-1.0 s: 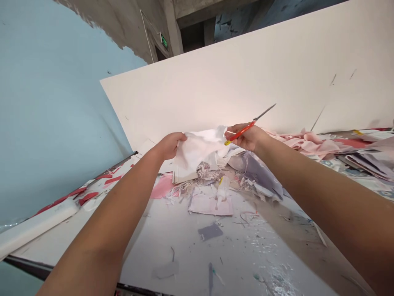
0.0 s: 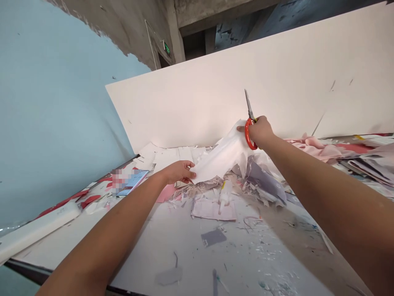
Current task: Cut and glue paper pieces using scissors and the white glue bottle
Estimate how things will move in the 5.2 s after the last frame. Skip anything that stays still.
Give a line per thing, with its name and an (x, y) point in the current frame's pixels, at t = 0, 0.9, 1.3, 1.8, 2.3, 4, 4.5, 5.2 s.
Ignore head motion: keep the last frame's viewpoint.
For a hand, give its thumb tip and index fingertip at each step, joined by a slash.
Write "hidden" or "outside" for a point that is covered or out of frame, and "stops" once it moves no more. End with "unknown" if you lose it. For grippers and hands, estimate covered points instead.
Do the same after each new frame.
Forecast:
red and yellow scissors: (251, 123) (227, 138) (230, 173) (243, 200) (242, 204) (223, 195) (224, 199) (224, 201)
large white sheet: (222, 156) (214, 164) (222, 157) (222, 158) stops
left hand: (197, 177)/(195, 170) (194, 176)/(189, 175) (193, 178)/(189, 179) (188, 175)/(186, 177) (188, 175)/(186, 177) (188, 174)/(185, 175) stops
right hand: (240, 122)/(250, 121) (214, 136)/(223, 144) (212, 171)/(224, 172) (227, 201)/(244, 207) (223, 202)/(245, 213) (204, 177)/(222, 204) (204, 184)/(225, 208) (202, 195)/(219, 200)

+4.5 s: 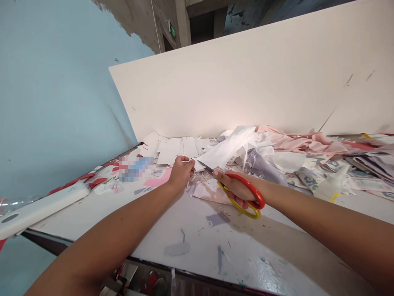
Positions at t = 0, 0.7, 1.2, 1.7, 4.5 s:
red and yellow scissors: (233, 184) (233, 185) (235, 183) (231, 184) (229, 171)
large white sheet: (228, 148) (228, 148) (229, 147) (230, 147) (238, 144)
small white cut piece: hidden hidden (199, 165) (200, 165) (212, 181)
left hand: (194, 160)/(189, 160) (194, 161)/(189, 160) (194, 160)/(189, 160) (194, 161)/(190, 159) (209, 185)/(213, 168)
right hand: (214, 169)/(233, 192) (213, 178)/(227, 185) (222, 166)/(234, 190) (218, 162)/(225, 188) (217, 185)/(222, 168)

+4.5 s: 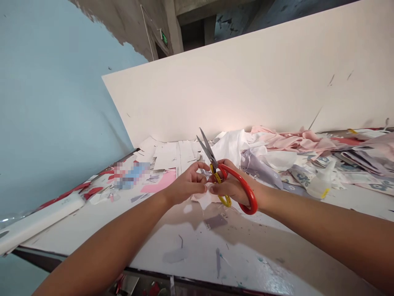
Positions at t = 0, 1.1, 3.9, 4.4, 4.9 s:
red and yellow scissors: (223, 173) (236, 171) hidden hidden (246, 195)
small white cut piece: (206, 184) (212, 183) (203, 162) (206, 164) (206, 165)
left hand: (204, 189)/(207, 171) (207, 183)/(205, 166) (200, 168)/(201, 156) (203, 171)/(204, 158) (204, 173)/(205, 160)
right hand: (211, 188)/(215, 171) (222, 177)/(228, 169) unknown

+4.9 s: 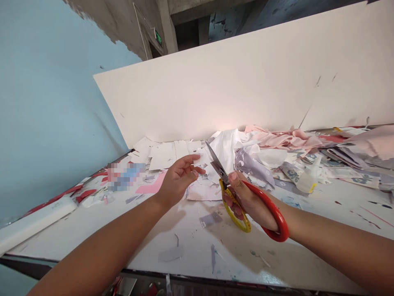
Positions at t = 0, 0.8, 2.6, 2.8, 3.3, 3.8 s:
small white cut piece: (200, 164) (200, 163) (196, 165) (191, 160) stops
left hand: (198, 172)/(199, 159) (198, 172)/(199, 158) (201, 170)/(192, 159) (195, 165)/(185, 153) (196, 167)/(187, 154) (197, 168)/(188, 155)

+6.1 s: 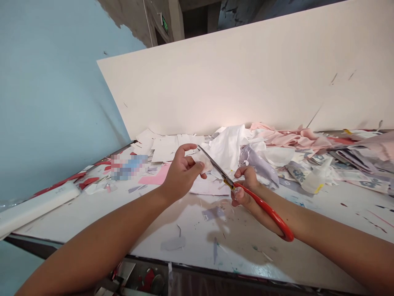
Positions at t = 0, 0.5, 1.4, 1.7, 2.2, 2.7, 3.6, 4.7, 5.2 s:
red and yellow scissors: (243, 190) (245, 189) (244, 184) (247, 173) (245, 176) (246, 179) (245, 185) (243, 188) (243, 188)
small white cut piece: (201, 160) (203, 162) (204, 160) (218, 188) (222, 184) (208, 164) (199, 156) (201, 161) (201, 162)
left hand: (202, 163)/(196, 150) (208, 165)/(200, 151) (207, 166)/(197, 146) (218, 188)/(215, 160) (222, 185)/(220, 174) (207, 166)/(202, 169) (197, 156)/(194, 161) (201, 158)/(195, 166) (201, 159)/(195, 166)
right hand: (233, 183)/(237, 181) (230, 183)/(237, 184) (230, 179)/(242, 188) (229, 177)/(237, 180) (230, 185)/(238, 177) (235, 180)/(242, 170) (233, 186)/(237, 182) (228, 187)/(239, 189) (227, 189)/(240, 191)

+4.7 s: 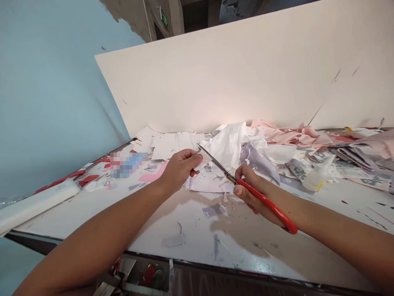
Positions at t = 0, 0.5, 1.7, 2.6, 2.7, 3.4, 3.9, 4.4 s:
red and yellow scissors: (245, 186) (245, 186) (252, 170) (279, 177) stops
small white cut piece: (202, 159) (202, 159) (205, 161) (217, 180) (217, 180) (220, 183) (225, 181) (227, 175)
left hand: (202, 156)/(196, 163) (202, 156)/(196, 164) (202, 162)/(200, 166) (215, 179)/(215, 178) (215, 180)/(215, 178) (215, 178)/(220, 176) (223, 183)/(222, 173) (225, 180)/(226, 172)
right hand: (230, 185)/(241, 187) (229, 186)/(241, 188) (251, 174)/(257, 170) (247, 177)/(227, 174) (243, 177)/(228, 177) (242, 180)/(242, 169) (246, 182)/(238, 163) (236, 174)/(235, 182)

